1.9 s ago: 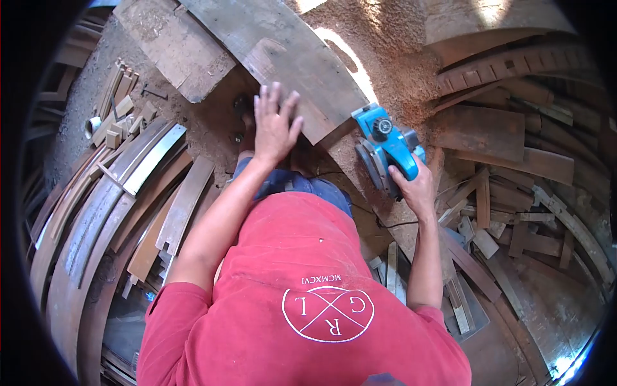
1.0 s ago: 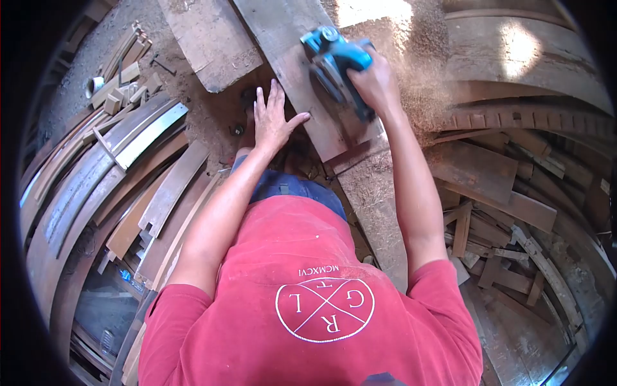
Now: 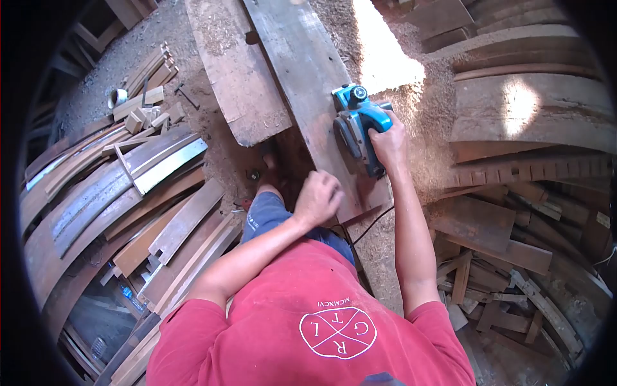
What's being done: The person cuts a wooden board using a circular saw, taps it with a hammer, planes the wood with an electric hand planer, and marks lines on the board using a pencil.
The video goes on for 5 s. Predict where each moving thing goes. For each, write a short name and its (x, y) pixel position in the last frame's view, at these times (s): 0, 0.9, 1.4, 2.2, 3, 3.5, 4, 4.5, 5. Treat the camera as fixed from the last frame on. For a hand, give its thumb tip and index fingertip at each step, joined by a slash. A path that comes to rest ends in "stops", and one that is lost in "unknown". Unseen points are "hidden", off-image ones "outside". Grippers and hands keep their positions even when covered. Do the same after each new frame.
blue electric hand planer: (362, 125) (333, 64) (314, 24) outside outside outside (312, 41) (361, 165) (342, 140)
black power cord: (366, 230) (338, 180) (312, 135) (300, 58) (293, 31) (279, 67) (266, 111) (326, 225) (313, 232)
left hand: (342, 197)/(335, 186) (316, 200)/(327, 204) (284, 145)/(286, 161) (276, 66)/(279, 80) (270, 46)/(289, 53) unknown
right hand: (374, 130)/(381, 113) (346, 69)/(352, 54) (327, 28)/(331, 15) outside outside unknown

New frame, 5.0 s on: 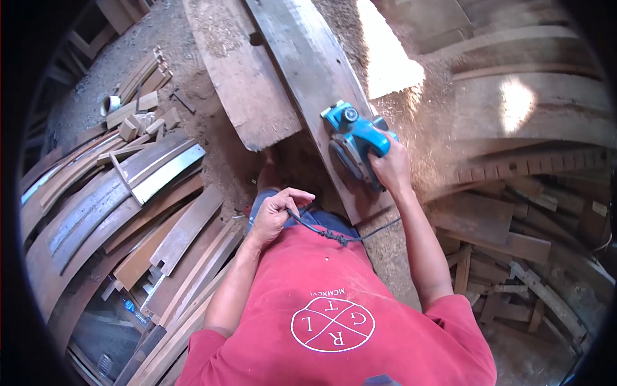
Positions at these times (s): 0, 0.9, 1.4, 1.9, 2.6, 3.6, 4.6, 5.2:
blue electric hand planer: (357, 143) outside outside (278, 0) (339, 151) (399, 175) (375, 160) (350, 132)
black power cord: (333, 235) (279, 42) (264, 18) (269, 68) (294, 217) (337, 195) (334, 184) (325, 179)
left hand: (295, 212)/(299, 219) (250, 102)/(264, 91) (258, 61)/(271, 56) unknown
right hand: (372, 150)/(373, 128) outside outside unknown

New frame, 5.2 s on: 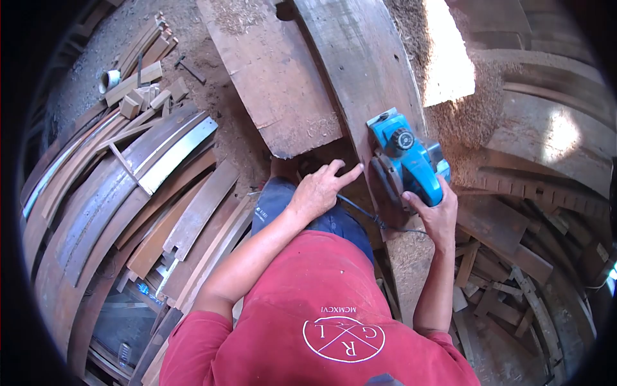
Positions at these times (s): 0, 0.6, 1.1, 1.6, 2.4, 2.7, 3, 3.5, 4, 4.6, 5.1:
blue electric hand planer: (405, 162) (375, 122) (371, 108) (372, 109) (377, 114) (386, 106) (373, 75) (354, 27) outside outside outside
black power cord: (371, 218) (361, 220) (353, 171) (340, 152) (367, 149) stops
left hand: (328, 190)/(359, 167) (302, 195)/(322, 175) (295, 172)/(313, 160) (303, 161)/(317, 157) (326, 75)/(323, 74) (331, 77)/(323, 77) (327, 77)/(323, 77) (309, 22)/(303, 31) outside outside outside
right hand: (406, 192)/(422, 182) (385, 151)/(395, 144) (376, 138)/(390, 136) (380, 141)/(392, 130) (385, 147)/(395, 135) (396, 136)/(405, 129) (387, 100)/(396, 93) (372, 41)/(381, 37) outside outside outside

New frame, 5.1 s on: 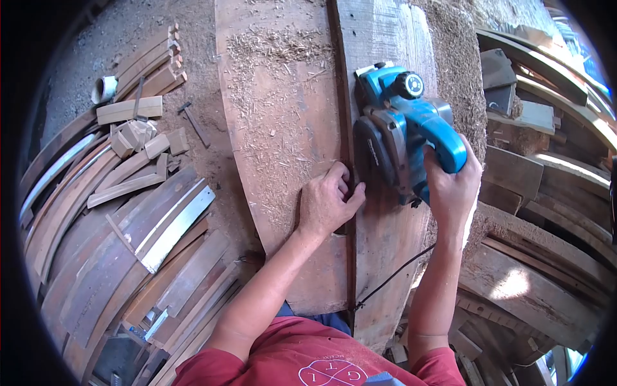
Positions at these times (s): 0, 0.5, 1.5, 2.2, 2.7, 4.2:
blue electric hand planer: (405, 127) (414, 101) (381, 39) (389, 380) (379, 361) (381, 355)
left hand: (359, 185)/(346, 180) (333, 114)/(356, 84) (333, 115)/(358, 98) (317, 156)/(336, 138) (325, 326)/(338, 323) (235, 306)/(231, 298)
right hand: (431, 147)/(437, 143) (440, 113)/(445, 111) (405, 13)/(414, 21) (391, 383)/(396, 380) (375, 368)/(380, 365) (359, 348)/(377, 344)

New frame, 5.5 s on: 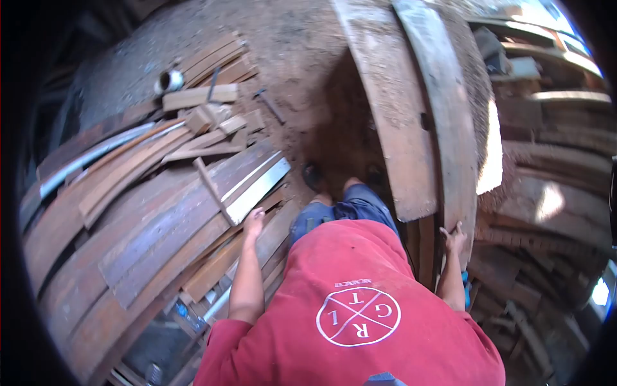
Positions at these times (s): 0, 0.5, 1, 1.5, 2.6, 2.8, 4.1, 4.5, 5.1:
dark pencil: hidden hidden hidden hidden (457, 238) (459, 242) hidden hidden (446, 198)
left hand: (263, 213)/(262, 209) (273, 174)/(273, 168) (441, 154)/(452, 147) (464, 136)/(464, 122) stops
right hand: (439, 230)/(459, 220) (440, 229)/(459, 224) (506, 301)/(509, 291) (508, 314)/(505, 318) (459, 230)/(458, 230) (461, 233)/(460, 233) unknown

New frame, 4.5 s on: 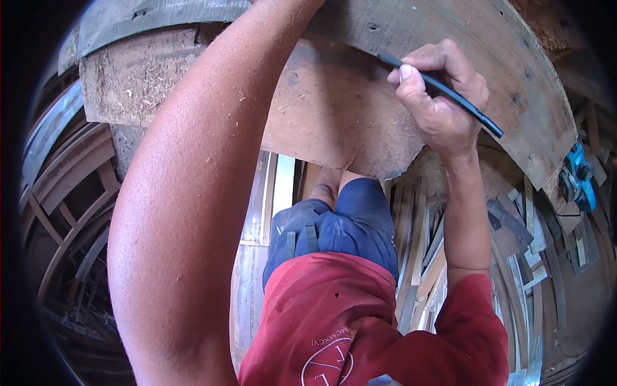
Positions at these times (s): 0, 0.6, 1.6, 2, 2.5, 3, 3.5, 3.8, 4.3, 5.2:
dark pencil: hidden (431, 99) (333, 73) (260, 61) (269, 52) (262, 49) (271, 30) (274, 31) (287, 32) (276, 34)

